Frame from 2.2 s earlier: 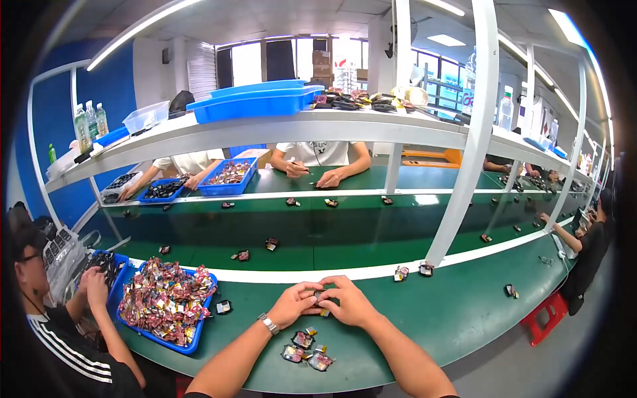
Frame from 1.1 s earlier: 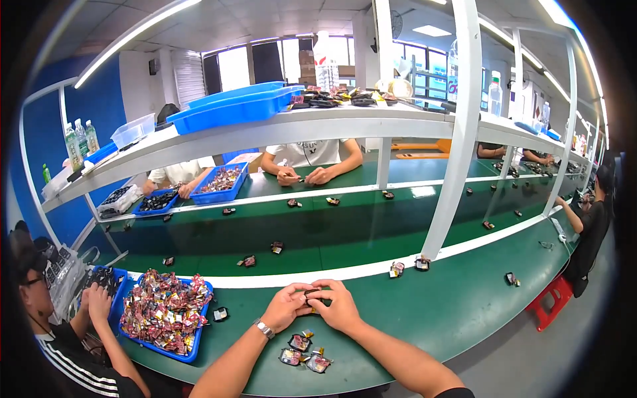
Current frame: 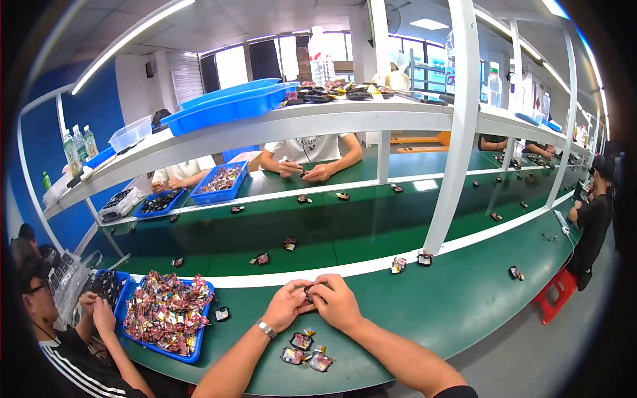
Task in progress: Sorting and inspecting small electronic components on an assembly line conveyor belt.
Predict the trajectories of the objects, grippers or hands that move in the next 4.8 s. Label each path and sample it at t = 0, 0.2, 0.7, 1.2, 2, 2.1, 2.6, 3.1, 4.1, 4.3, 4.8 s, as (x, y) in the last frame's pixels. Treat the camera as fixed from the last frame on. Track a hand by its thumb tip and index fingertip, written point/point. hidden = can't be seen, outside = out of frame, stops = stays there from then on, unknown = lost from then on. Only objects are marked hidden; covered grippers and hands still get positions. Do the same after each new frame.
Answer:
small black-cased circuit module: (310, 294) (310, 292) (312, 292) (340, 255) (381, 240) stops
small black-cased circuit module: (290, 244) (290, 244) (290, 244) (290, 244) (286, 264) (281, 286) (290, 292) (294, 293) (301, 295) stops
left hand: (305, 293)/(309, 284) (306, 293)/(310, 283) (307, 293)/(311, 285) (298, 284)/(299, 274) (293, 278)/(296, 276) (296, 279)/(304, 278) (307, 292)/(313, 278) (307, 296)/(313, 281) (301, 290)/(308, 284) stops
right hand: (314, 296)/(312, 290) (314, 296)/(312, 291) (314, 296)/(313, 290) (334, 259)/(335, 253) (311, 271)/(309, 248) (312, 291)/(307, 267) (317, 298)/(312, 291) (315, 299)/(312, 294) (309, 300)/(308, 295) stops

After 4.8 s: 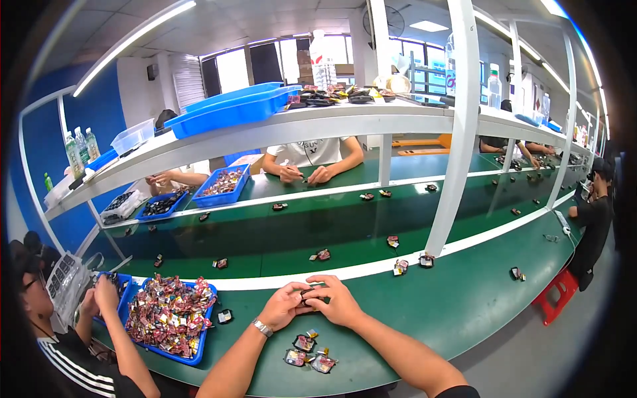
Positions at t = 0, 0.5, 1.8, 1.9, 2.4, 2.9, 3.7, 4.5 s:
small black-cased circuit module: (307, 297) (307, 295) (300, 291) (301, 291) (296, 287) (383, 243) stops
small black-cased circuit module: (321, 255) (321, 255) (321, 255) (321, 255) (321, 255) (351, 250) (293, 304) (304, 300)
left hand: (300, 294)/(307, 288) (297, 294)/(303, 287) (298, 290)/(304, 283) (299, 290)/(304, 283) (296, 284)/(299, 274) (301, 287)/(305, 280) (302, 289)/(315, 293) (311, 297)/(316, 289)
right hand: (310, 301)/(307, 296) (308, 302)/(304, 294) (308, 295)/(307, 290) (309, 294)/(308, 290) (311, 287)/(311, 276) (354, 253)/(366, 241) (322, 303)/(313, 277) (321, 304)/(320, 299)

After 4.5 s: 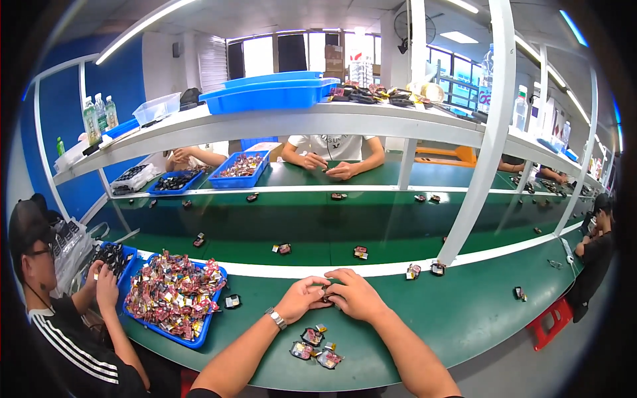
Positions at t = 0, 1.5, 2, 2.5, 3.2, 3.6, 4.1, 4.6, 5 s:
left hand: (322, 291)/(328, 283) (315, 290)/(320, 282) (315, 290)/(318, 282) (313, 289)/(317, 281) (313, 289)/(316, 281) (315, 289)/(317, 281) (311, 289)/(315, 280) (314, 286)/(317, 277) (317, 286)/(321, 277)
right hand: (332, 300)/(331, 294) (323, 297)/(322, 292) (321, 297)/(319, 291) (322, 295)/(320, 289) (324, 295)/(322, 289) (323, 295)/(320, 289) (324, 295)/(322, 289) (324, 294)/(322, 285) (326, 291)/(325, 285)

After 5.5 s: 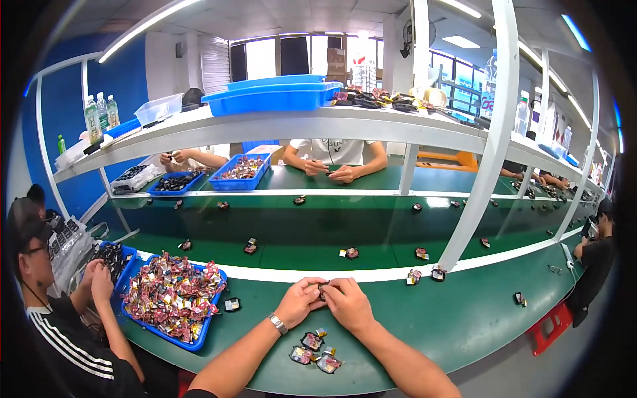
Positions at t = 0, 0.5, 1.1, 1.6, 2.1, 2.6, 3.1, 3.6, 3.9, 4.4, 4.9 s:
small black-cased circuit module: (322, 292) (323, 290) (334, 279) (359, 255) stops
small black-cased circuit module: (350, 253) (350, 253) (350, 253) (358, 253) (330, 283) (317, 290) (322, 291) (325, 295) (328, 292) stops
left hand: (318, 290)/(322, 282) (319, 290)/(322, 282) (315, 283)/(314, 269) (317, 286)/(321, 278) (313, 281)/(320, 279) (313, 288)/(320, 277) (316, 291)/(320, 279) stops
right hand: (329, 294)/(326, 289) (326, 294)/(325, 288) (326, 277)/(328, 268) (369, 255)/(376, 245) (346, 286)/(351, 265) (328, 293)/(326, 278) (326, 295)/(323, 290) (325, 301)/(322, 297) (323, 297)/(322, 294) (321, 297)/(319, 293) (321, 297)/(317, 291)

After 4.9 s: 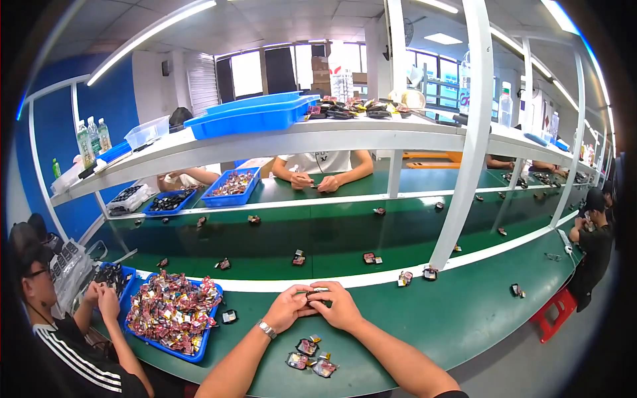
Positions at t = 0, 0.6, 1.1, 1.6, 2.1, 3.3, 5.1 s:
small black-cased circuit module: (313, 297) (312, 296) (312, 295) (307, 296) (307, 295) (361, 256) (382, 255)
small black-cased circuit module: (298, 259) (298, 259) (298, 259) (298, 259) (298, 259) (298, 259) (311, 299)
right hand: (314, 304)/(310, 299) (311, 304)/(307, 297) (312, 303)/(309, 294) (313, 300)/(312, 295) (314, 300)/(311, 294) (358, 261)/(364, 253) (323, 303)/(325, 298)

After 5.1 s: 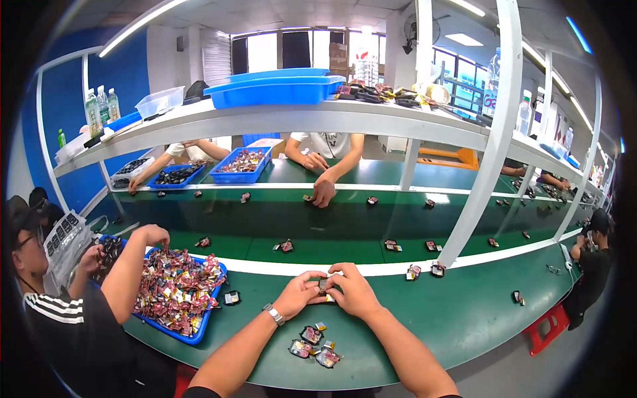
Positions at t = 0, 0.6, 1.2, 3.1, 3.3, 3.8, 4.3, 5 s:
right hand: (330, 291)/(333, 286) (329, 291)/(329, 287) (326, 293)/(325, 287) (322, 288)/(319, 281) stops

